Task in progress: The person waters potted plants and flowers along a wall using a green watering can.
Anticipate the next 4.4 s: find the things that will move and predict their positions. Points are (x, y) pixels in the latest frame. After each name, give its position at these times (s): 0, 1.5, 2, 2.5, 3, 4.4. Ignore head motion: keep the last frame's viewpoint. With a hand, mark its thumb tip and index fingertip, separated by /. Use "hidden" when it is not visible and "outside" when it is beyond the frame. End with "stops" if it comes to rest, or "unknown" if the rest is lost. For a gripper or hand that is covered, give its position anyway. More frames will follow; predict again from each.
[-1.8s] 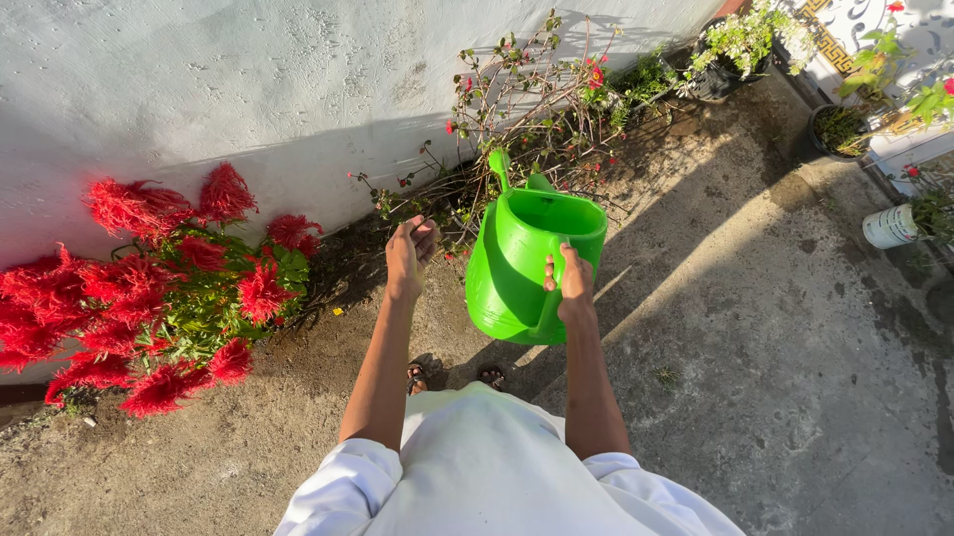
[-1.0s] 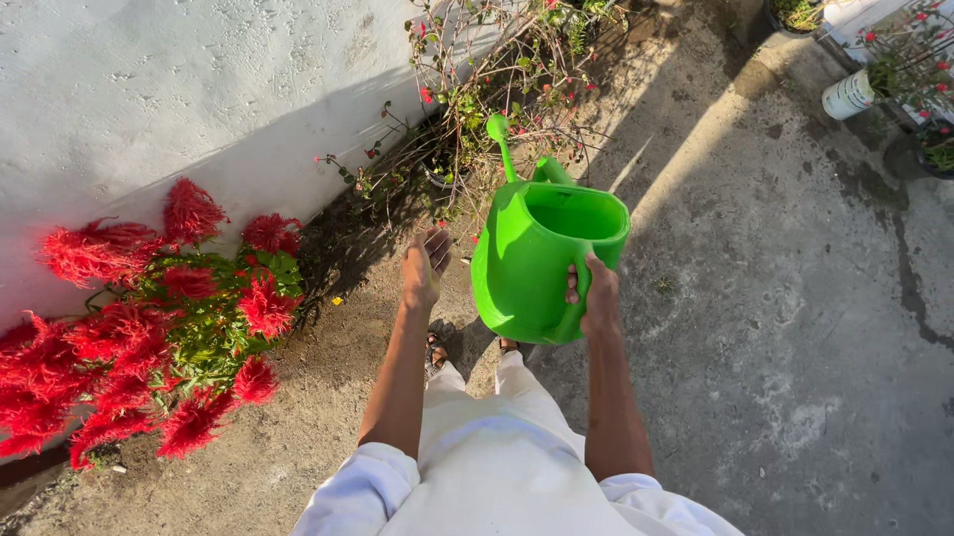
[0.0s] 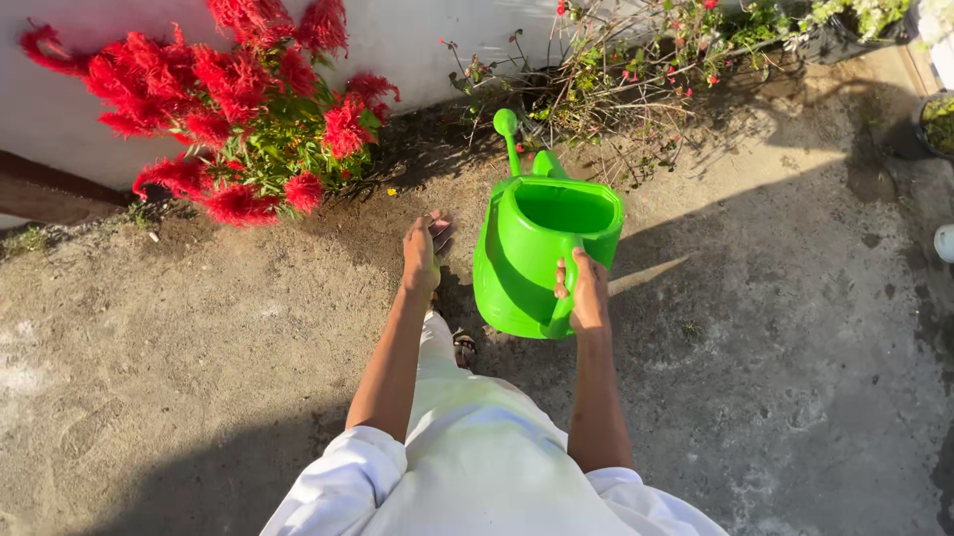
green watering can: (543, 255) (292, 277) (287, 241) (303, 251) (302, 245) (331, 233)
left hand: (430, 214)/(441, 216) (151, 282)/(174, 266) (116, 284)/(137, 263) (148, 290)/(171, 270) (156, 288)/(178, 268) (184, 281)/(203, 261)
right hand: (579, 249)/(566, 254) (319, 249)/(319, 258) (297, 213)/(297, 226) (317, 217)/(316, 231) (320, 211)/(320, 225) (346, 191)/(347, 212)

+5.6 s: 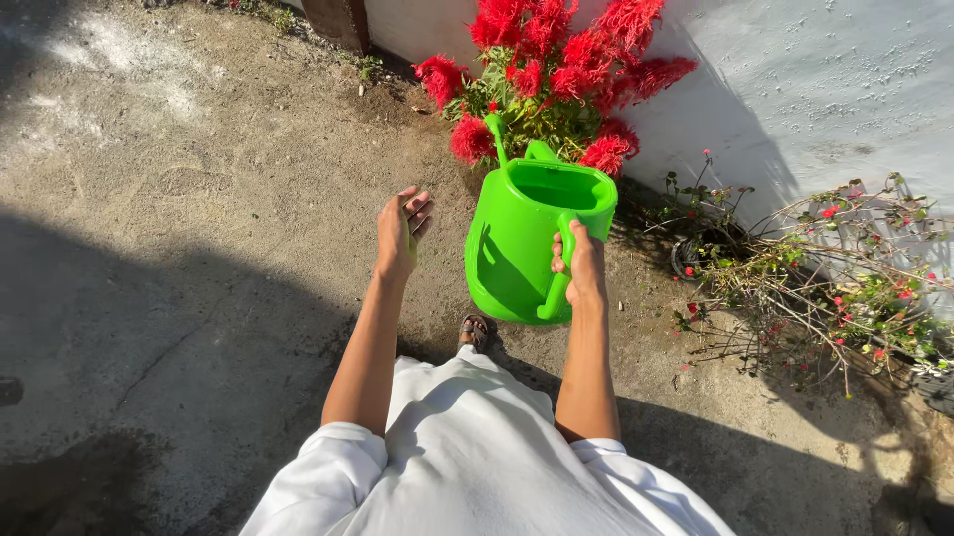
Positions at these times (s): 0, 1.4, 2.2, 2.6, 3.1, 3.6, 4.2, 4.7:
green watering can: (537, 240) (135, 10) outside outside outside outside outside outside
left hand: (402, 196)/(415, 189) outside outside outside outside outside outside outside
right hand: (575, 222)/(564, 229) outside outside outside outside outside outside outside

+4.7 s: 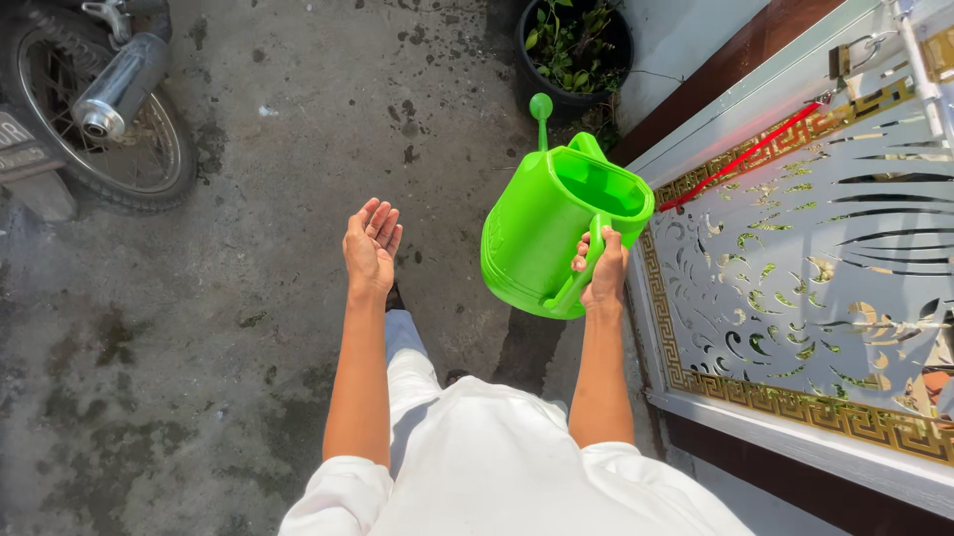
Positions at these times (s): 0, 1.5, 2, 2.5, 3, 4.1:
green watering can: (563, 229) outside outside outside outside outside
left hand: (361, 211)/(377, 201) outside outside outside outside outside
right hand: (608, 226)/(591, 237) outside outside outside outside outside

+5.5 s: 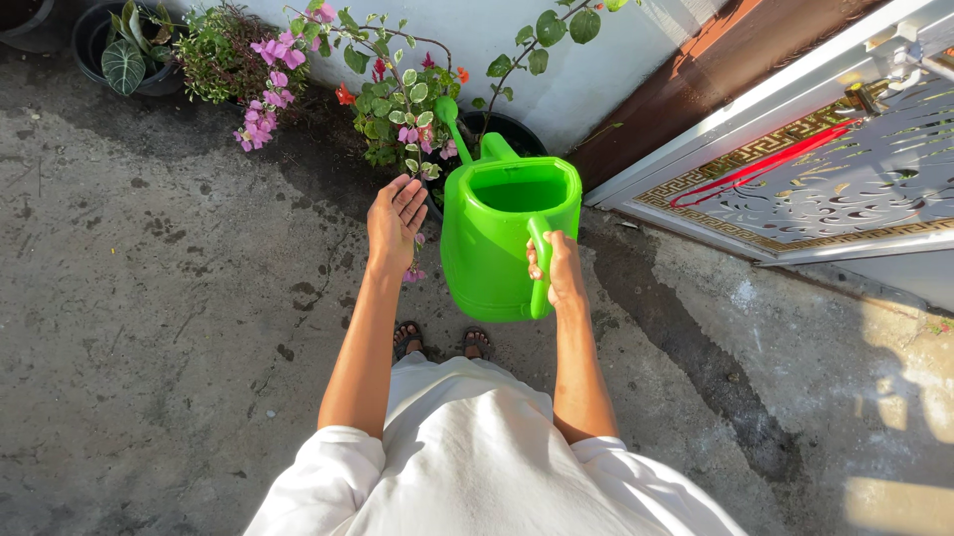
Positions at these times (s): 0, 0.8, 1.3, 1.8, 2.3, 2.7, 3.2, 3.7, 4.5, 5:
green watering can: (508, 237) (559, 280) (605, 283) (593, 281) (574, 285) (541, 293) (549, 269) (558, 250) (554, 245) (513, 234)
left hand: (390, 186)/(407, 175) (459, 197)/(473, 191) (479, 201)/(489, 195) (471, 229)/(480, 221) (450, 232)/(461, 223) (427, 224)/(440, 213) (420, 204)/(435, 194) (418, 181)/(432, 170) (413, 196)/(427, 184) (371, 210)/(387, 195)
right hand: (549, 232)/(533, 246) (608, 286)/(591, 290) (645, 278)/(629, 280) (628, 268)/(613, 279) (604, 273)/(591, 282) (581, 277)/(567, 292) (595, 259)/(577, 269) (607, 231)/(589, 243) (601, 228)/(584, 241) (558, 222)/(541, 236)

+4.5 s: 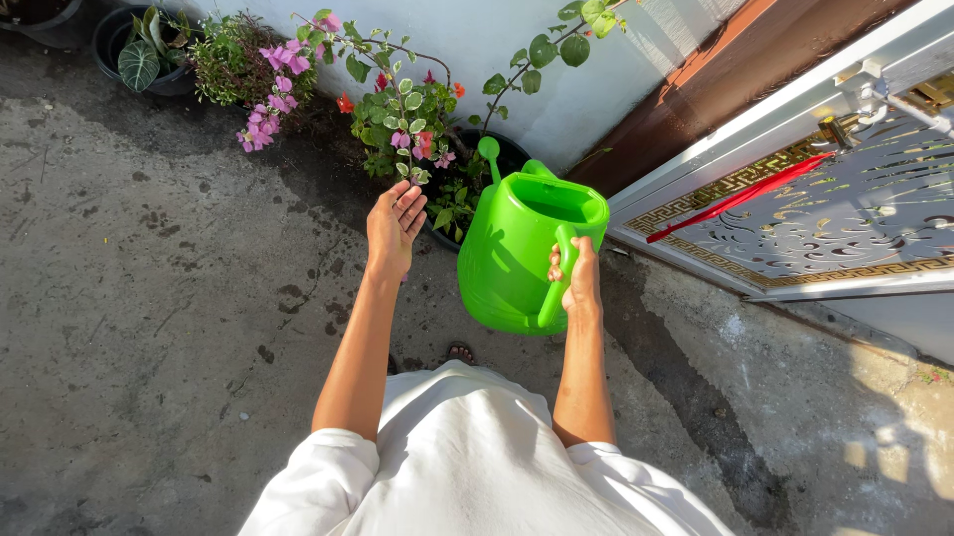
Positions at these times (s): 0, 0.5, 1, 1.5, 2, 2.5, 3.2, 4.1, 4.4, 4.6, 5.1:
green watering can: (529, 250) (487, 235) (485, 235) (473, 242) (503, 271) (545, 297) (579, 278) (542, 246) (525, 240) (512, 252) (474, 241)
left hand: (392, 192)/(407, 183) (349, 202)/(367, 190) (345, 197)/(363, 186) (346, 201)/(363, 190) (386, 211)/(403, 203) (449, 221)/(463, 218) (455, 210)/(467, 205) (400, 212)/(416, 204) (386, 209)/(401, 199) (385, 206)/(401, 198) (354, 210)/(372, 200)
right hand: (576, 236)/(558, 248) (531, 225)/(515, 239) (528, 224)/(509, 239) (524, 235)/(506, 248) (550, 266)/(533, 275) (592, 302)/(576, 306) (613, 272)/(597, 279) (575, 237)/(562, 240) (564, 232)/(550, 235) (552, 242)/(536, 250) (516, 235)/(500, 243)

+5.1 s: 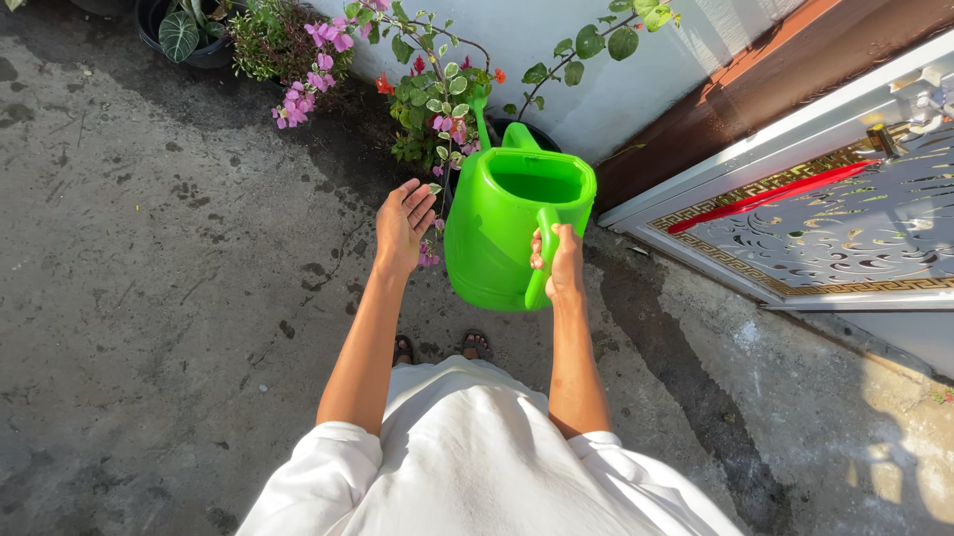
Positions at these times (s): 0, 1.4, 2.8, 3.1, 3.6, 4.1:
green watering can: (516, 228) (561, 274) (566, 289) (570, 267) (463, 201) (313, 194)
left hand: (401, 189)/(416, 181) (458, 203)/(472, 198) (459, 222)/(467, 212) (413, 222)/(426, 209) (269, 228)/(290, 211) (180, 228)/(198, 213)
right hand: (558, 224)/(542, 232) (606, 275)/(588, 279) (608, 278)/(592, 291) (612, 259)/(593, 268) (518, 241)/(497, 249) (380, 192)/(365, 207)

